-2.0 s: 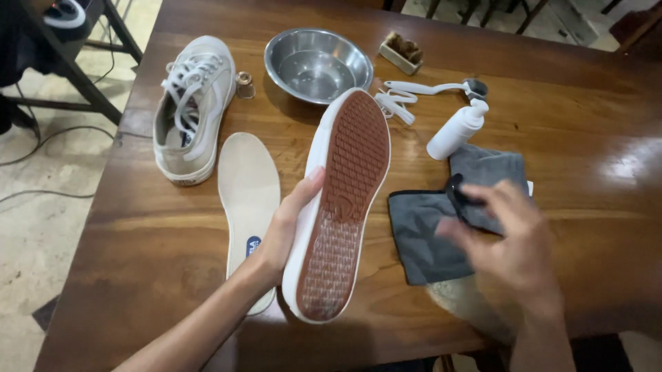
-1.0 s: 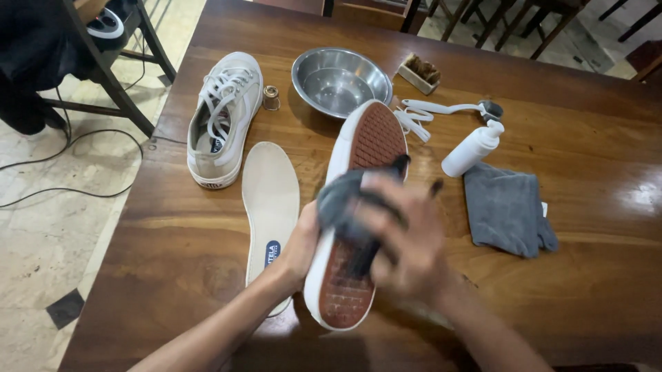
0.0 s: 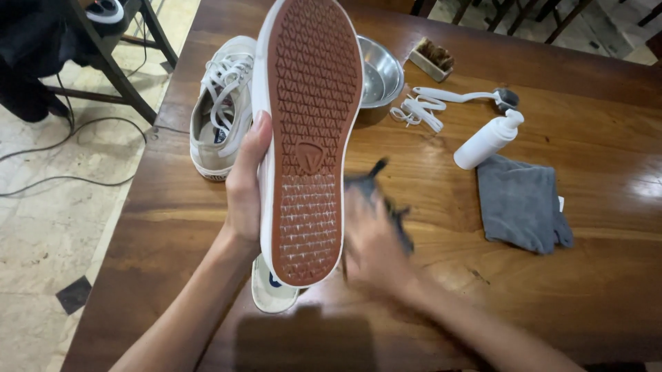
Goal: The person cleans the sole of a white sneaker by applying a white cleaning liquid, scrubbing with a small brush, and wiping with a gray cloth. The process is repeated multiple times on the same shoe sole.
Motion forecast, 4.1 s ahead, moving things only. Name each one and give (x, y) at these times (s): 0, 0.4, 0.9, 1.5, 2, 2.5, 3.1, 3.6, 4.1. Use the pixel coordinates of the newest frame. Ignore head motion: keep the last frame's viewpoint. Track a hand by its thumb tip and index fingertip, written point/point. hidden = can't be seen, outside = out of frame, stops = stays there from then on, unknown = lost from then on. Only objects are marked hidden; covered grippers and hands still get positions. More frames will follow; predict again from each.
white sneaker with brown sole, unlaced: (308, 139) (309, 142) (311, 146) (355, 187) (364, 200) (357, 186) (363, 197) (362, 173) (360, 180)
gray cloth with black trim: (372, 207) (389, 160) (418, 214) (428, 190) (428, 190) (438, 199) (369, 261) (348, 300) (356, 282)
small black brush: (396, 215) (423, 175) (464, 229) (406, 217) (397, 230) (451, 234) (390, 333) (386, 339) (382, 346)
left hand: (265, 116)/(309, 96) (267, 114)/(315, 96) (268, 118)/(324, 122) (330, 163)/(363, 163) (344, 168)/(385, 197) (333, 157)/(376, 178) (340, 165)/(382, 188) (341, 167)/(359, 169) (344, 171)/(358, 181)
right hand: (346, 252)/(327, 212) (375, 182)/(366, 146) (430, 253)/(405, 219) (398, 217)/(401, 212) (340, 283)/(361, 264) (440, 237)/(439, 215) (356, 309)/(355, 292) (335, 338)/(323, 323) (346, 310)/(331, 290)

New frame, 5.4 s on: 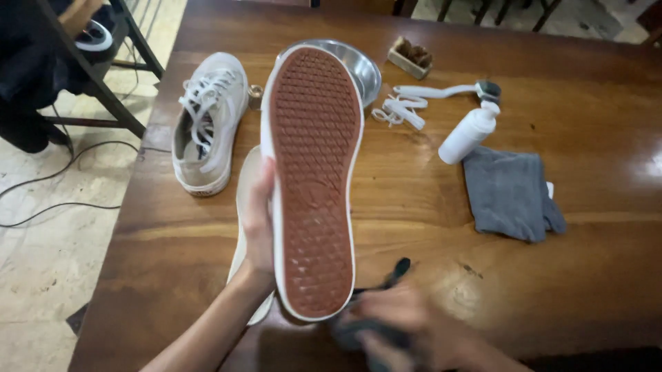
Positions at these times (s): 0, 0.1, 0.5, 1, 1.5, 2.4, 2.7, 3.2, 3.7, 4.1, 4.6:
white sneaker with brown sole, unlaced: (311, 184) (321, 172) (329, 195) (356, 214) (350, 213) (350, 213) (342, 214) (341, 220) (345, 215) (351, 223) (357, 237)
gray cloth with black trim: (372, 331) (403, 286) (414, 197) (411, 198) (413, 197) (443, 204) stops
white pump bottle: (468, 134) (468, 134) (468, 134) (468, 134) (468, 134) (490, 132) (408, 184) (404, 184) (393, 190) (396, 182) (400, 181)
left hand: (266, 162)/(312, 161) (284, 158)/(326, 156) (297, 171)/(335, 161) (330, 187)/(371, 204) (320, 181)/(369, 197) (324, 180)/(366, 197) (316, 182)/(355, 187) (316, 192)/(355, 195) (320, 185)/(353, 183) (330, 188)/(358, 185) (366, 192)/(387, 206)
right hand: (363, 335)/(350, 332) (419, 271)/(406, 262) (413, 200)/(421, 154) (409, 208)/(410, 176) (422, 197)/(421, 168) (480, 136)/(536, 82) (396, 192)/(389, 162) (394, 193)/(379, 166) (394, 193)/(369, 183) (400, 185)/(373, 174) (401, 184)/(379, 178)

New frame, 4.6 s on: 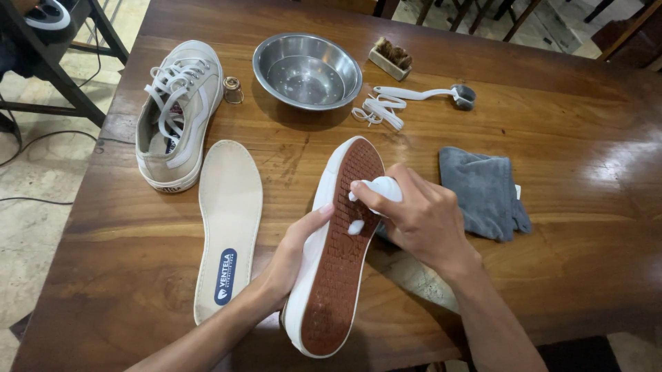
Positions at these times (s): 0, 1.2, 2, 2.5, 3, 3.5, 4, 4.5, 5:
white sneaker with brown sole, unlaced: (335, 248) (323, 226) (340, 250) (343, 257) (342, 255) (344, 254) (343, 254) (350, 253) (343, 238)
small black brush: hidden (482, 165) (392, 187) (393, 175) (380, 201) (397, 181) (396, 180) (405, 176) (409, 167)
white pump bottle: (382, 194) (468, 127) stops
left hand: (346, 202)/(366, 215) (296, 184)/(338, 203) (319, 196)/(363, 218) (322, 205)/(364, 226) (331, 205)/(370, 224) (329, 203)/(371, 224) (329, 201)/(371, 221) (334, 201)/(375, 214) (329, 187)/(376, 209)
right hand: (380, 193)/(359, 187) (451, 164)/(449, 164) (396, 190)/(388, 182) (389, 167)/(392, 171) (361, 194)/(385, 203) (386, 165)/(408, 180) (386, 163)/(409, 181) (389, 155)/(414, 180) (388, 152)/(406, 172)

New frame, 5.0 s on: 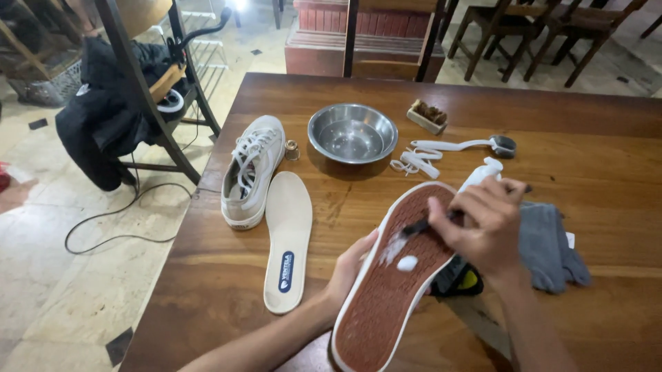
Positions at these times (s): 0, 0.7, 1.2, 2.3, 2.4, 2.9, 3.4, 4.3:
small black brush: (450, 215) (462, 224) (423, 260) (460, 224) (462, 223) (461, 224) (458, 251) (446, 254)
left hand: (378, 232)/(422, 254) (383, 243)/(426, 262) (392, 249)/(424, 275) (393, 246)/(427, 272) (392, 245)/(424, 271) (386, 248)/(423, 269) (380, 236)/(420, 253) (377, 238)/(417, 253)
right hand: (429, 202)/(449, 220) (439, 204)/(462, 227) (415, 234)/(438, 261) (444, 202)/(461, 233) (443, 203)/(460, 231) (438, 203)/(455, 235) (428, 234)/(453, 262) (421, 229)/(441, 259)

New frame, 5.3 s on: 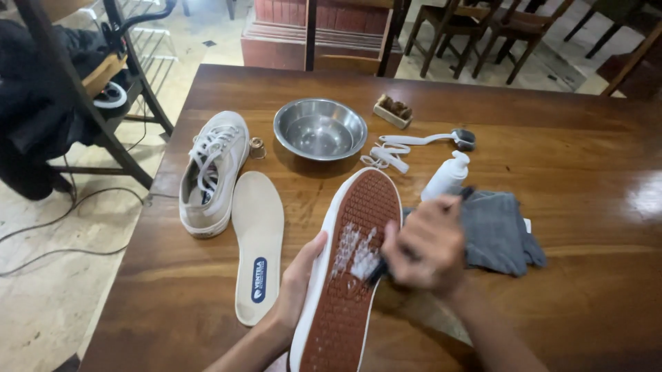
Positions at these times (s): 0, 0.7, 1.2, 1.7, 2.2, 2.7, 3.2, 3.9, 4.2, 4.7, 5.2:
small black brush: (409, 246) (398, 256) (415, 222) (418, 220) (397, 248) (406, 241) (392, 255) (394, 253) (390, 260) (403, 228) (384, 272)
left hand: (326, 233)/(371, 240) (326, 229)/(365, 252) (328, 232)/(372, 250) (335, 235)/(376, 249) (336, 236)/(376, 251) (342, 237)/(379, 258) (342, 236)/(380, 259) (332, 230)/(377, 246) (335, 227)/(373, 255) (341, 239)/(380, 250) (352, 246)/(388, 259)
right hand: (387, 221)/(409, 253) (380, 234)/(403, 267) (399, 198)/(411, 234) (406, 193)/(417, 227) (378, 226)/(397, 258) (381, 219)/(401, 254) (370, 234)/(388, 264) (371, 231)/(389, 264) (363, 240)/(386, 269) (384, 202)/(399, 237) (355, 260)/(384, 291)

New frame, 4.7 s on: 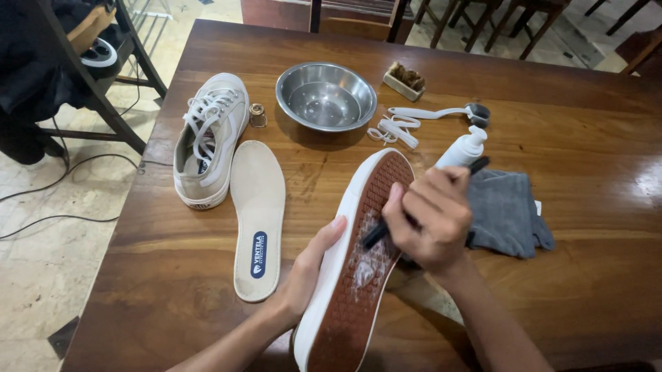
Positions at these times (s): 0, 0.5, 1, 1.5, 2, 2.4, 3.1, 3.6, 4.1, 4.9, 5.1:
white sneaker with brown sole, unlaced: (352, 262) (360, 266) (360, 276) (359, 270) (356, 269) (356, 268) (348, 244) (341, 244) (340, 245) (341, 257) (344, 256)
small black brush: (414, 211) (392, 257) (437, 208) (399, 253) (426, 216) (402, 251) (423, 206) (421, 211) (403, 233) (447, 207) (403, 245)
left hand: (345, 219)/(385, 232) (357, 228)/(393, 242) (359, 235)/(395, 257) (353, 230)/(371, 257) (350, 232)/(389, 240) (351, 233)/(372, 246) (318, 208)/(364, 220) (314, 203)/(356, 221) (318, 203)/(360, 214) (315, 208)/(364, 236) (329, 212)/(374, 225)
right hand: (394, 182)/(408, 221) (361, 245)/(391, 277) (417, 179)/(427, 218) (365, 237)/(391, 272) (403, 183)/(413, 224) (375, 220)/(394, 267) (396, 187)/(412, 216) (399, 190)/(415, 222) (376, 215)/(394, 245) (426, 175)/(432, 215) (378, 230)/(398, 262)

